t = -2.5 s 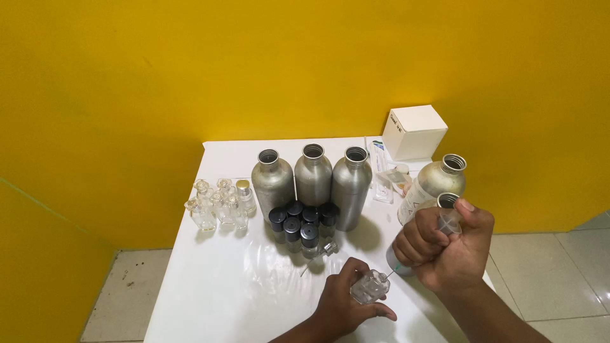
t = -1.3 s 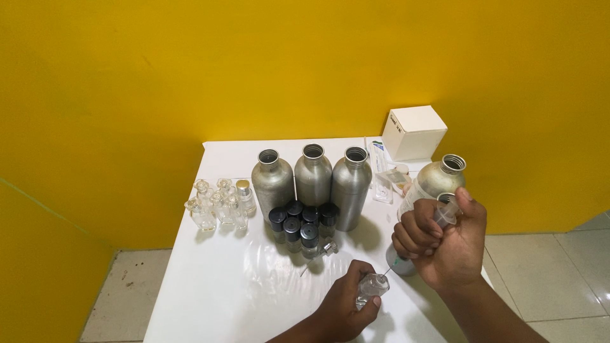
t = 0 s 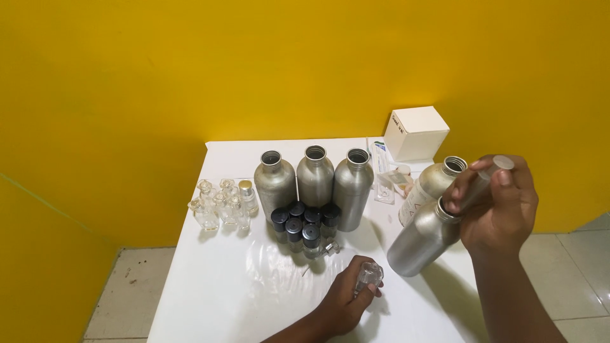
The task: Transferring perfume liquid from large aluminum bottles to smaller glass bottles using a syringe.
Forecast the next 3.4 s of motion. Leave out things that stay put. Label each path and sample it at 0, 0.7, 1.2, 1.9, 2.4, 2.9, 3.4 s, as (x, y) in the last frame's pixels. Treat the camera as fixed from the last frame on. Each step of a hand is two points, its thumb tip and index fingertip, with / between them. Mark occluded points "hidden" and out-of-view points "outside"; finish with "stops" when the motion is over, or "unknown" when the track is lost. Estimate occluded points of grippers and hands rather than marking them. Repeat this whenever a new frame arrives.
clear plastic syringe with green needle hub: (476, 189) (463, 188) (465, 187) (467, 190) (523, 189) (496, 250) (427, 244)
right hand: (501, 173)/(486, 170) (477, 168)/(462, 162) (484, 167)/(465, 161) (488, 170)/(469, 161) (506, 182)/(548, 152) (576, 283)/(482, 268) (479, 224)/(436, 261)

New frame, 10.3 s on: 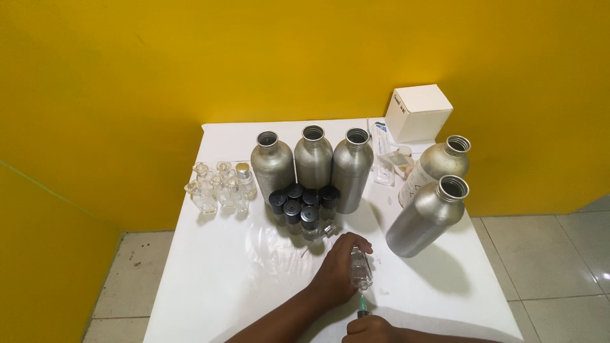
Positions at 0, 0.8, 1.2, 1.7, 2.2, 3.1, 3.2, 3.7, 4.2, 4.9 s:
clear plastic syringe with green needle hub: hidden (545, 246) (475, 164) (462, 167) (464, 168) (468, 166) (469, 167) (538, 161) (553, 226) (426, 213)
left hand: (364, 273)/(366, 253) (379, 277)/(368, 259) (378, 271)/(368, 253) (378, 270)/(369, 255) (378, 270)/(369, 254) (379, 271)/(358, 253) (375, 267)/(360, 248) (380, 271)/(366, 257) (367, 268)/(364, 247) (374, 277)/(367, 251)

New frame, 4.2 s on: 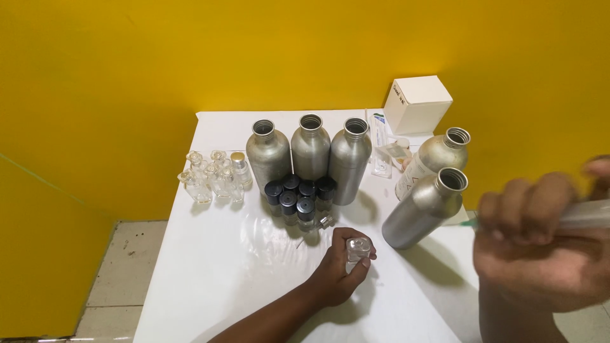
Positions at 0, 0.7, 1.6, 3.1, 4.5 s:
clear plastic syringe with green needle hub: (553, 218) (424, 206) (430, 204) (444, 207) (440, 212)
left hand: (364, 261)/(361, 241) (371, 270)/(364, 245) stops
right hand: outside/(590, 171) (472, 183)/(430, 217) (488, 180)/(442, 214) (507, 181)/(458, 219) (495, 186)/(454, 220)

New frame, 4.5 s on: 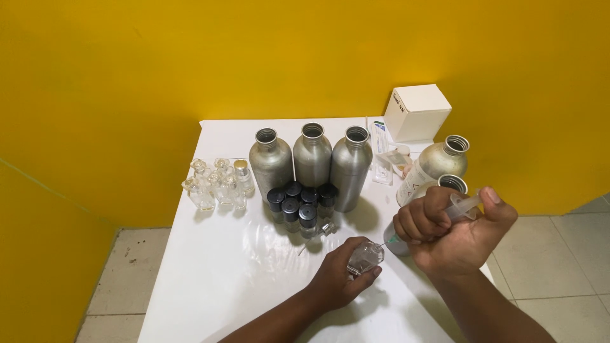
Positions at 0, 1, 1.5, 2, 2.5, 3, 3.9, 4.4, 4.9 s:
clear plastic syringe with green needle hub: (438, 218) (436, 213) (438, 214) (429, 217) (551, 195) (474, 160) (462, 163) stops
right hand: (492, 193)/(453, 226) (476, 180)/(450, 223) (484, 183)/(452, 223) (458, 183)/(441, 224) outside/(592, 162) (503, 139)/(501, 127) (472, 135)/(462, 134) (475, 136)/(463, 135) (477, 137)/(465, 133)

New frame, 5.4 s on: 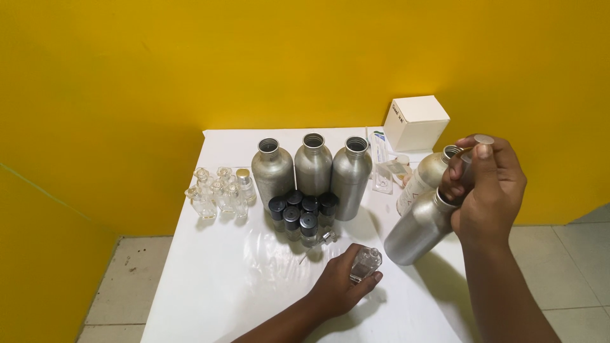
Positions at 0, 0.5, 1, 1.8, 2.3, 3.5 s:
clear plastic syringe with green needle hub: (463, 171) (465, 169) (474, 171) (485, 177) (497, 165) (457, 216)
right hand: (480, 144)/(467, 146) (485, 142)/(479, 129) (489, 151)/(496, 123) (522, 162)/(494, 147) (513, 148)/(545, 118) (526, 200)/(466, 236)

